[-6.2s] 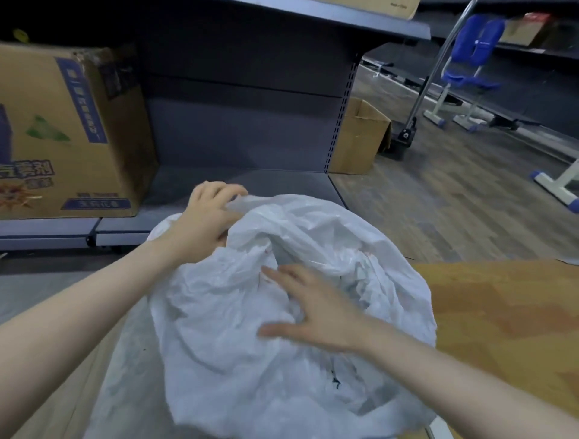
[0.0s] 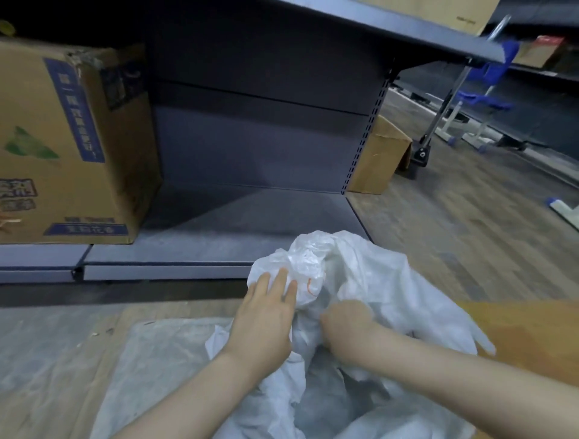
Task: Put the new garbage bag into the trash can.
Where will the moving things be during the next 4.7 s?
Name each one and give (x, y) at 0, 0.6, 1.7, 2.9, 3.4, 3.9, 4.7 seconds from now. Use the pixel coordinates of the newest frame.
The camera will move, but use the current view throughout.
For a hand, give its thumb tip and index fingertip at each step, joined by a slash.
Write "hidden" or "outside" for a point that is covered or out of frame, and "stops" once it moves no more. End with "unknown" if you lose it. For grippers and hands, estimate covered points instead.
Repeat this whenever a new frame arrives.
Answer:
white plastic garbage bag: hidden (330, 341) (331, 349) (346, 348) (332, 342) (329, 348) (346, 342)

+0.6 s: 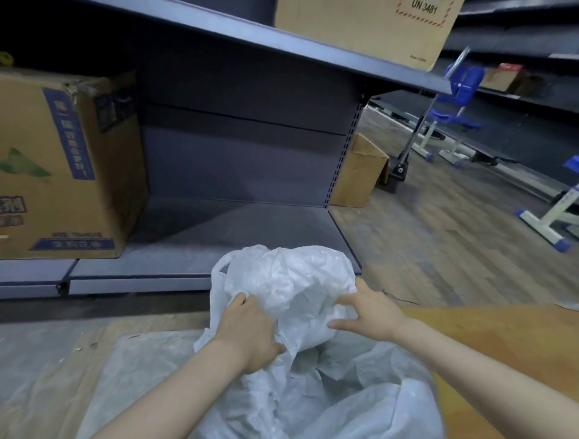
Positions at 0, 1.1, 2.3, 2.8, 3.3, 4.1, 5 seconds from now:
white plastic garbage bag: (308, 344) (309, 353) (321, 349) (308, 344) (307, 351) (325, 346) (319, 355)
left hand: (284, 338)/(254, 347) (246, 299)/(257, 263) (267, 312)/(253, 301) (261, 306)/(254, 310) (251, 306)/(242, 313) (254, 314)/(282, 291) (256, 389)/(257, 402)
right hand: (326, 321)/(331, 311) (328, 311)/(316, 248) unknown

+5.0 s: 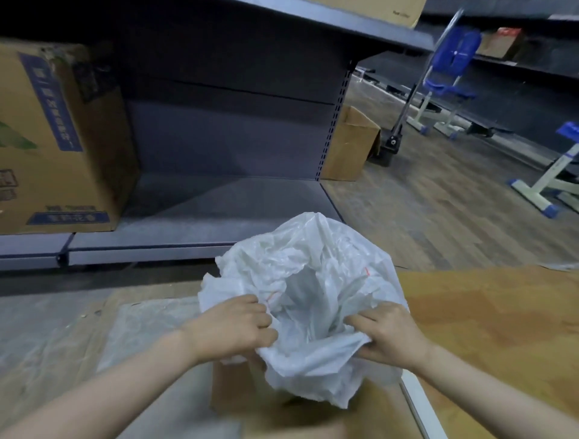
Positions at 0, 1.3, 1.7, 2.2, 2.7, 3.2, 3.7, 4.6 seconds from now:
white plastic garbage bag: (306, 303) (315, 309) (300, 305) (311, 306) (311, 290) (304, 281) (297, 280) (306, 278)
small pale green trash can: (289, 385) hidden hidden hidden (309, 359) (305, 364) (289, 362) (288, 362)
left hand: (248, 334)/(250, 343) (316, 308)/(295, 315) (295, 330)/(293, 324) unknown
right hand: (335, 339)/(352, 327) (405, 241)/(399, 255) (374, 270)/(371, 273) (331, 308)/(374, 317) (361, 304)/(366, 301) (361, 303)/(374, 311) (343, 333)/(353, 329) (350, 315)/(360, 316)

